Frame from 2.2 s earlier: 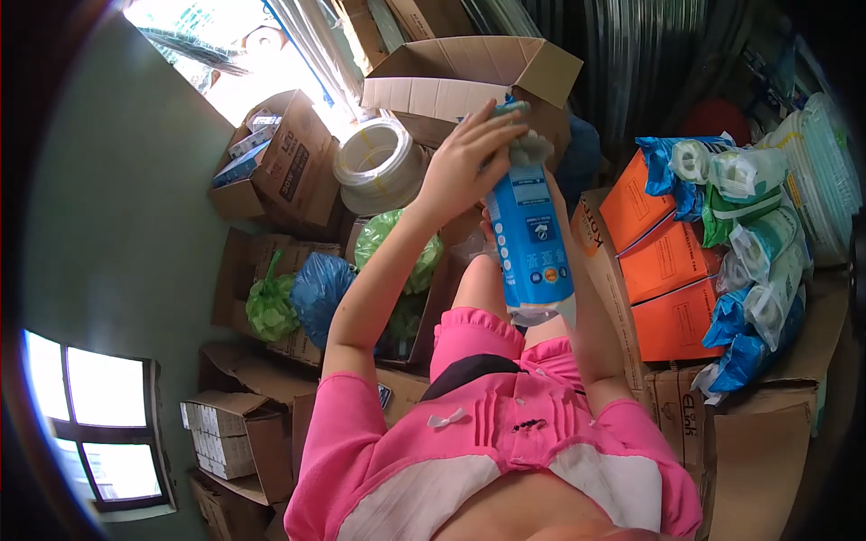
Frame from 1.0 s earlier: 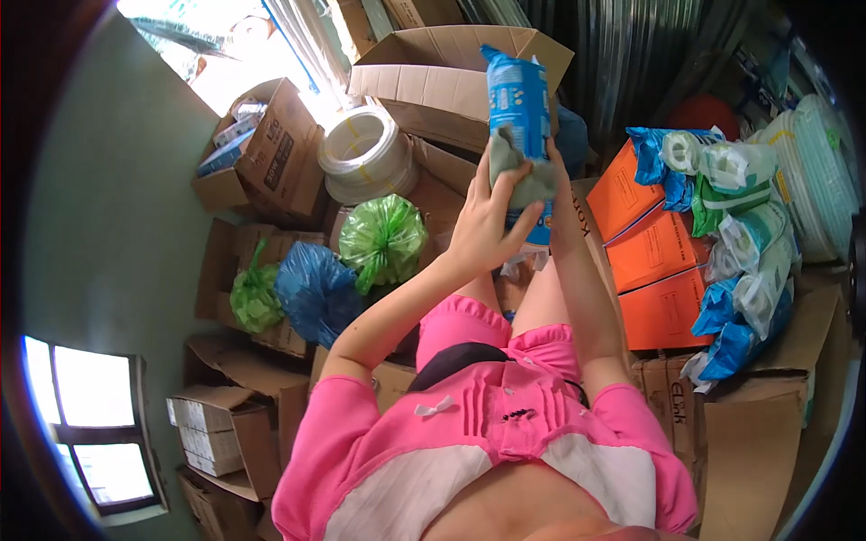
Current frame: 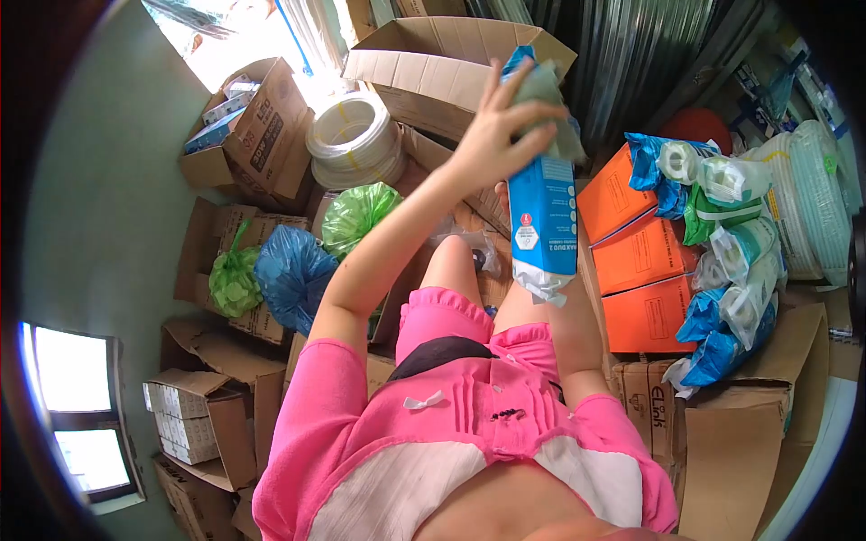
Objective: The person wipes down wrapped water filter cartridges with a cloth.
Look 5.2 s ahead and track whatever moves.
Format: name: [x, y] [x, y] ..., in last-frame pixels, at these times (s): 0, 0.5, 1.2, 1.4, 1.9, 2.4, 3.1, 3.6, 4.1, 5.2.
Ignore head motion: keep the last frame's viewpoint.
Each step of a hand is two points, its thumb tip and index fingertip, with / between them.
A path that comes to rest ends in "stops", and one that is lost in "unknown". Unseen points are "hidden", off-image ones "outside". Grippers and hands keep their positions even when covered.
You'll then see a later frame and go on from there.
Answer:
grey-green cloth: [552, 111] [546, 122] [553, 178] [513, 64] [540, 101] [528, 119] [534, 97] [518, 117] [431, 228] [430, 238]
blue wrapped filter cartridge: [541, 183] [535, 167] [550, 151] [531, 176] [535, 181] [532, 190] [531, 197] [519, 206] [626, 275] [759, 328]
left hand: [548, 138]/[563, 124] [533, 120]/[529, 103] [546, 196]/[552, 151] [526, 100]/[516, 62] [531, 136]/[538, 100] [524, 138]/[522, 101] [530, 127]/[539, 97] [512, 148]/[517, 118] [437, 213]/[450, 208] [414, 214]/[440, 217]
right hand: [575, 179]/[529, 154] [581, 144]/[542, 123] [584, 138]/[535, 138] [563, 150]/[512, 152] [562, 151]/[513, 142] [568, 145]/[519, 140] [557, 167]/[510, 160] [556, 174]/[503, 169] [691, 262]/[640, 233] [765, 294]/[787, 297]

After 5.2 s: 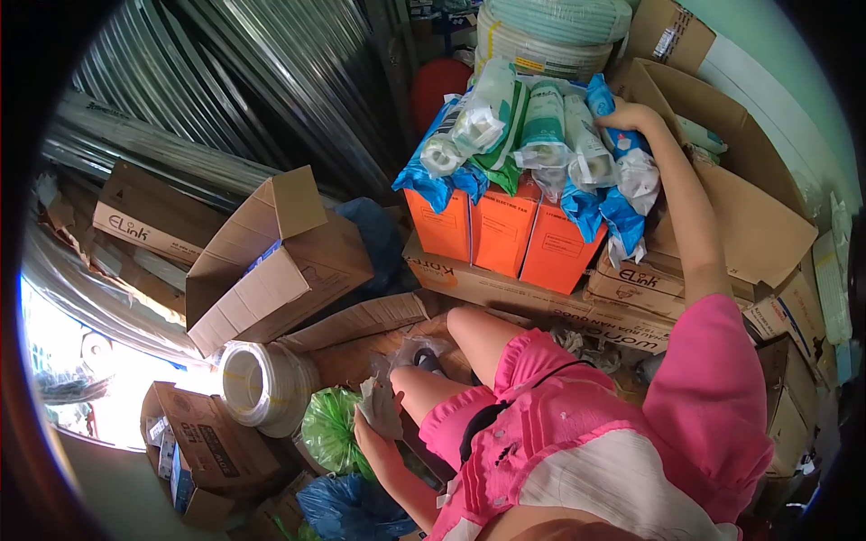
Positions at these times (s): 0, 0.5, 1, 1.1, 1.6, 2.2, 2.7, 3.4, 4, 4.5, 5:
grey-green cloth: [380, 406] [395, 394] [396, 350] [397, 331] [420, 290] [380, 318] [332, 390] [286, 287] [260, 255] [274, 287] [289, 276]
green and white wrapped filter cartridge: hidden hidden [703, 160] [703, 160] [679, 163] [709, 114] [711, 110] [339, 302] [350, 288] [336, 313] [345, 304]
left hand: [353, 407]/[368, 386] [365, 394]/[387, 374] [399, 349]/[385, 340] [401, 328]/[389, 321] [428, 286]/[407, 281] [397, 318]/[372, 310] [339, 396]/[319, 384] [332, 307]/[286, 282] [286, 269]/[257, 250] [286, 304]/[266, 282] [314, 289]/[288, 263]
right hand: [596, 124]/[609, 99] [586, 102]/[603, 101] [693, 72]/[696, 71] [696, 92]/[700, 88] [685, 188]/[678, 149] [705, 131]/[699, 103] [723, 61]/[697, 35] [306, 267]/[287, 300] [319, 245]/[302, 275] [299, 273]/[291, 305] [303, 266]/[294, 300]

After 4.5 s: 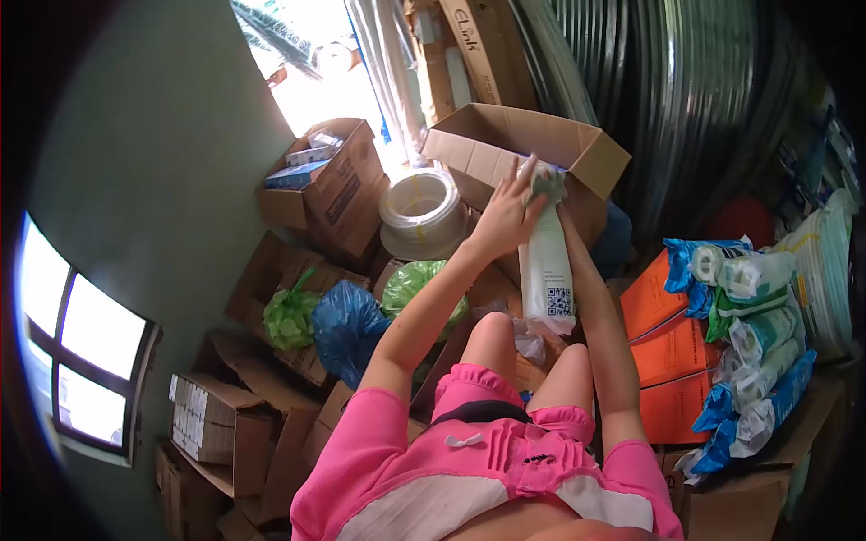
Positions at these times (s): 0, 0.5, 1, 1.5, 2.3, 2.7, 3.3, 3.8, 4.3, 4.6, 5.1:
grey-green cloth: [547, 187] [563, 196] [580, 216] [581, 269] [572, 278] [589, 255] [583, 281] [576, 226] [573, 258] [569, 272] [578, 206]
green and white wrapped filter cartridge: [547, 249] [559, 253] [567, 251] [580, 236] [570, 232] [571, 244] [571, 238] [572, 244] [580, 224] [581, 209] [569, 232]
left hand: [541, 204]/[545, 178] [565, 222]/[572, 189] [569, 235]/[576, 211] [569, 273]/[593, 256] [556, 288]/[578, 270] [567, 275]/[584, 249] [564, 291]/[584, 273] [565, 250]/[578, 225] [570, 293]/[590, 244] [561, 294]/[588, 248] [565, 236]/[585, 211]
right hand: [566, 202]/[535, 208] [573, 202]/[542, 209] [585, 206]/[555, 212] [599, 204]/[567, 205] [596, 201]/[557, 203] [590, 209]/[555, 209] [596, 212]/[558, 217] [600, 209]/[559, 213] [611, 205]/[567, 200] [608, 194]/[573, 194] [597, 204]/[565, 202]

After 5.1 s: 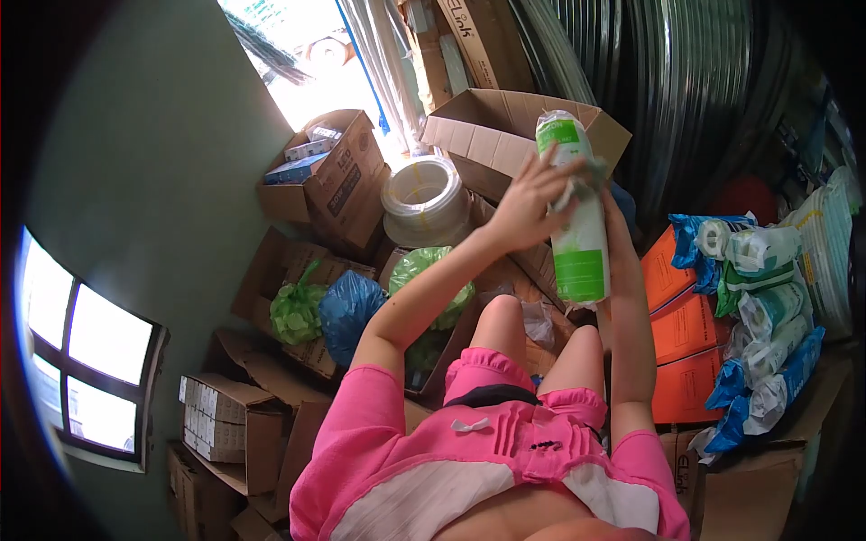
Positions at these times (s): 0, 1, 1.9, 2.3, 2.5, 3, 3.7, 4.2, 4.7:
grey-green cloth: [582, 181] [566, 153] [599, 266] [574, 179] [594, 312] [602, 275] [580, 250] [555, 193] [555, 173]
green and white wrapped filter cartridge: [574, 210] [574, 226] [589, 211] [575, 219] [585, 209] [591, 221] [566, 249] [553, 247] [567, 239]
left hand: [570, 212]/[589, 186] [557, 195]/[569, 157] [567, 271]/[598, 252] [561, 206]/[568, 181] [568, 301]/[593, 291] [570, 281]/[597, 267] [561, 268]/[579, 248] [547, 227]/[556, 202] [549, 205]/[556, 181]
right hand: [601, 180]/[568, 179] [597, 194]/[559, 197] [616, 184]/[577, 184] [599, 188]/[557, 193] [609, 188]/[564, 195] [615, 197]/[576, 200] [595, 213]/[558, 213] [579, 218]/[540, 223] [587, 210]/[546, 222]

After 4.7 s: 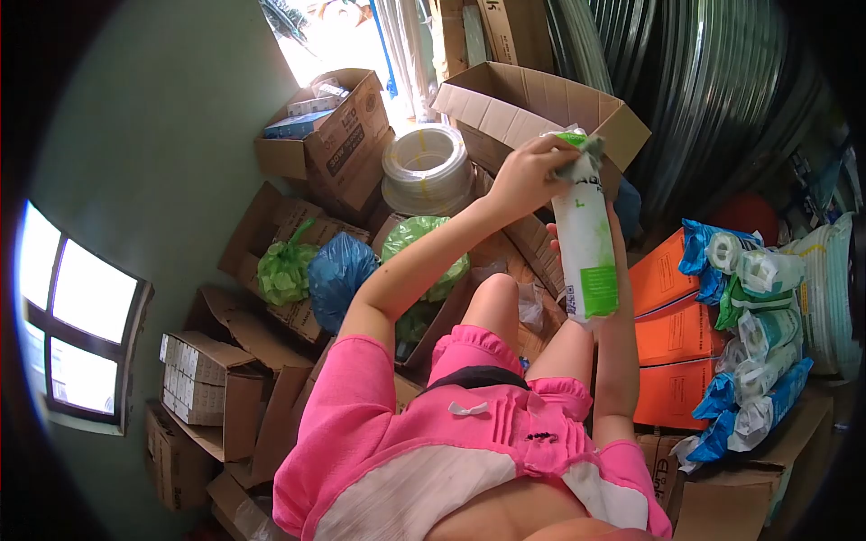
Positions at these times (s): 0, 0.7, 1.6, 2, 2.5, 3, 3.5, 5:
grey-green cloth: [580, 158] [593, 188] [612, 200] [605, 254] [617, 242] [611, 243] [593, 163] [582, 234]
green and white wrapped filter cartridge: [582, 227] [588, 217] [599, 210] [594, 217] [594, 217] [581, 221] [583, 226] [589, 225]
left hand: [569, 190]/[580, 166] [566, 215]/[590, 193] [575, 218]/[599, 198] [583, 253]/[604, 232] [591, 247]/[619, 229] [585, 251]/[612, 235] [572, 191]/[595, 169] [567, 248]/[585, 219]
right hand: [606, 201]/[563, 206] [623, 199]/[573, 198] [622, 196]/[591, 181] [627, 209]/[590, 191] [642, 221]/[582, 202] [637, 219]/[585, 203] [622, 210]/[576, 198] [619, 216]/[594, 195]

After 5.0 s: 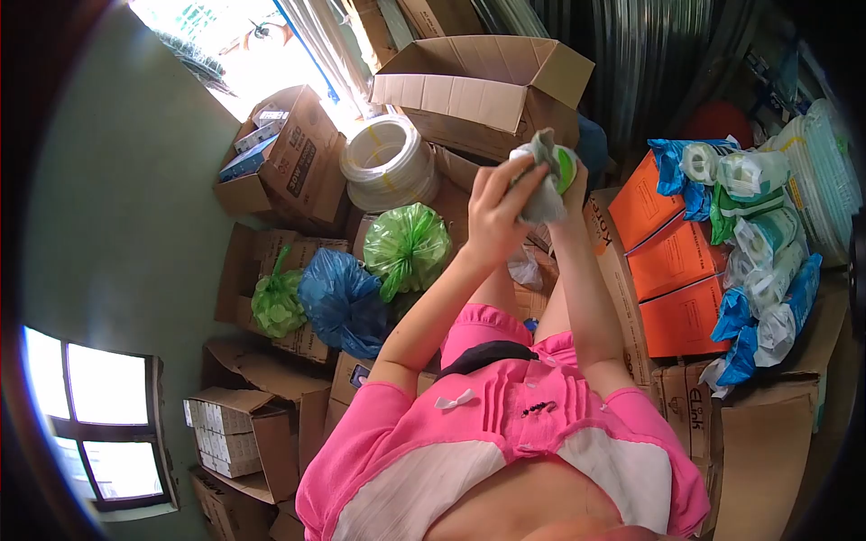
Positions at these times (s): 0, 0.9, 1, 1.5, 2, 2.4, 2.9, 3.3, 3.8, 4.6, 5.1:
grey-green cloth: [541, 183] [466, 106] [479, 102] [524, 162] [436, 235] [509, 250] [488, 261] [545, 229] [586, 182] [550, 185] [517, 169]
green and white wrapped filter cartridge: [552, 172] [560, 158] [552, 161] [561, 168] [828, 285] [826, 279] [793, 247] stops
green and white wrapped filter cartridge: hidden hidden hidden hidden hidden hidden hidden [792, 433] [792, 433] [801, 416] hidden
left hand: [531, 201]/[539, 166] [461, 124]/[457, 97] [476, 126]/[475, 93] [512, 173]/[515, 145] [440, 222]/[442, 218] [501, 254]/[505, 241] [482, 264]/[484, 253] [534, 233]/[541, 209] [592, 168]/[577, 153] [556, 166]/[538, 151] [535, 181]/[518, 165]
right hand: [581, 154]/[549, 140] [539, 168]/[571, 150] [527, 179]/[566, 151] [547, 186]/[576, 156] [843, 269]/[832, 247] [827, 229]/[823, 249] [821, 224]/[820, 244] unknown

